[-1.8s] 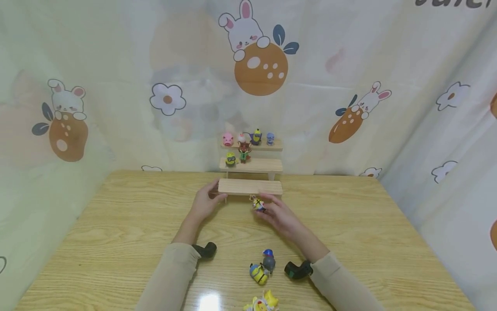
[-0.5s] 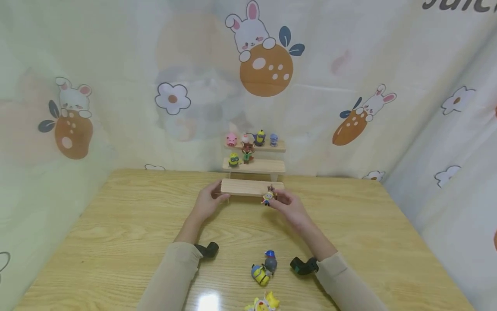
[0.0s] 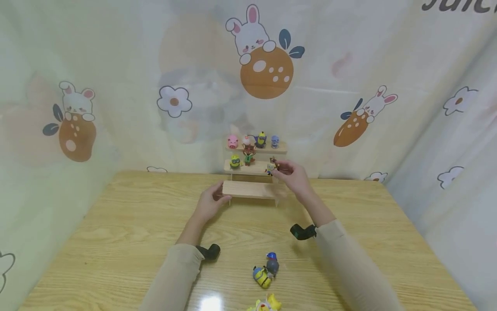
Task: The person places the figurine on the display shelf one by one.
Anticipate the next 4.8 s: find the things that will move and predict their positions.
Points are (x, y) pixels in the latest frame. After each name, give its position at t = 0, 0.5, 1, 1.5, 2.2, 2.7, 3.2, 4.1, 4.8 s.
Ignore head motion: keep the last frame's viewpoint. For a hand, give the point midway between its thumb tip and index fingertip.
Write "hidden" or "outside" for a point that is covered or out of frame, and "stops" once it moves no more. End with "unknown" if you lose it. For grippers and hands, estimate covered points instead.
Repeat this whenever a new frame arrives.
small yellow and white figurine with brown antlers: (272, 167) (264, 160) stops
dark gray and blue Kuromi figurine: (273, 263) (273, 263) (273, 263) (273, 263) (273, 263) (273, 263) (273, 263) (272, 259) (272, 233)
right hand: (280, 166) (273, 158) (271, 158) (272, 158) (277, 158) (282, 190) (274, 237) (274, 261) (275, 232)

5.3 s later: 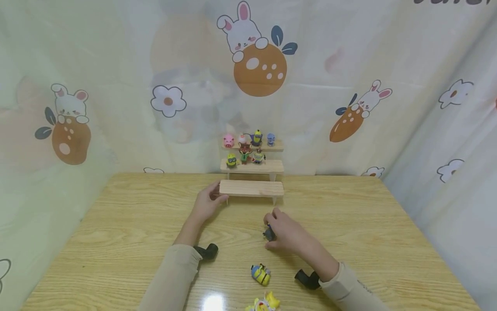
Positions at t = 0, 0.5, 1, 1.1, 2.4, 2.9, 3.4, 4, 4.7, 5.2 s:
dark gray and blue Kuromi figurine: (269, 233) (271, 228) (268, 224) (268, 223) (268, 218) (278, 172) (276, 158) stops
right hand: (272, 233) (276, 227) (275, 218) (275, 216) (276, 214) (285, 168) (284, 155) (282, 153) (282, 152) (287, 151)

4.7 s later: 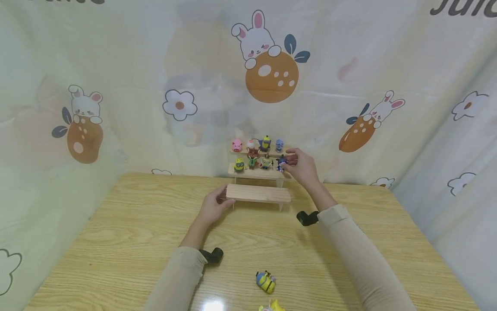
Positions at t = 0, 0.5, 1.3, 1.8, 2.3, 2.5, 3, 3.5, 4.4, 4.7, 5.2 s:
yellow and blue minion figurine: (266, 282) (266, 282) (266, 282) (266, 282) (265, 281) (264, 280) (258, 259) (259, 256) (259, 235) stops
right hand: (290, 158) (295, 157) (262, 254) (260, 271) (261, 279) (262, 278) (258, 253) (261, 253) (266, 227) stops

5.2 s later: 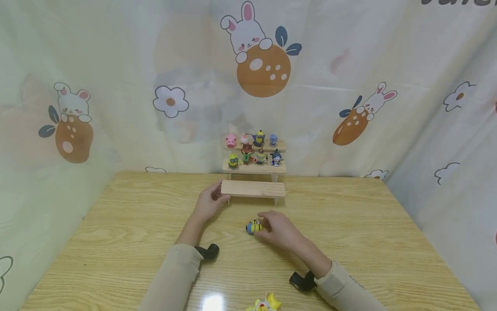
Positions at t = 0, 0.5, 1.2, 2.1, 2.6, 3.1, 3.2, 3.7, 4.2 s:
yellow and blue minion figurine: (254, 227) (251, 229) (249, 234) (254, 228) (255, 208) (240, 183) (239, 182) (234, 181) (233, 181)
right hand: (264, 222) (264, 226) (256, 228) (260, 226) (261, 205) (246, 182) (245, 180) (241, 179) (240, 178)

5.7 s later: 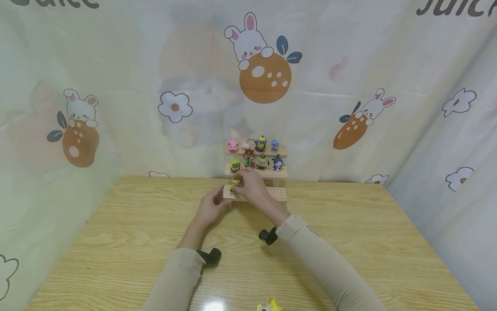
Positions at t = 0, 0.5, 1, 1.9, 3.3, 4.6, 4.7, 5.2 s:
white and yellow big-eared figurine: (269, 307) (269, 307) (269, 307) (269, 307) (260, 263) (257, 236) (256, 233) (255, 220)
right hand: (241, 183) (241, 182) (242, 181) (259, 263) (264, 252) (262, 234) (261, 231) (258, 216)

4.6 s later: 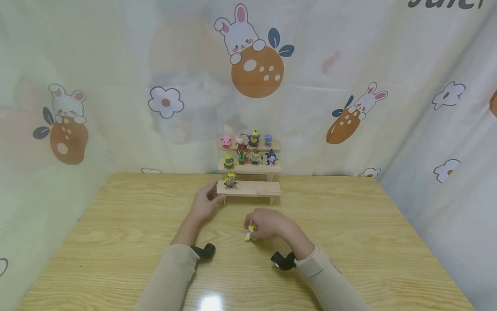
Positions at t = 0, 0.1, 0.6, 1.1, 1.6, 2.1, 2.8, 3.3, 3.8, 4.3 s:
white and yellow big-eared figurine: (251, 232) (250, 228) (249, 215) (253, 212) (254, 214) (254, 215) (254, 213) (254, 212) (253, 190) (251, 179)
right hand: (256, 229) (255, 226) (252, 212) (259, 213) (259, 213) (263, 215) (261, 213) (261, 211) (261, 190) (259, 178)

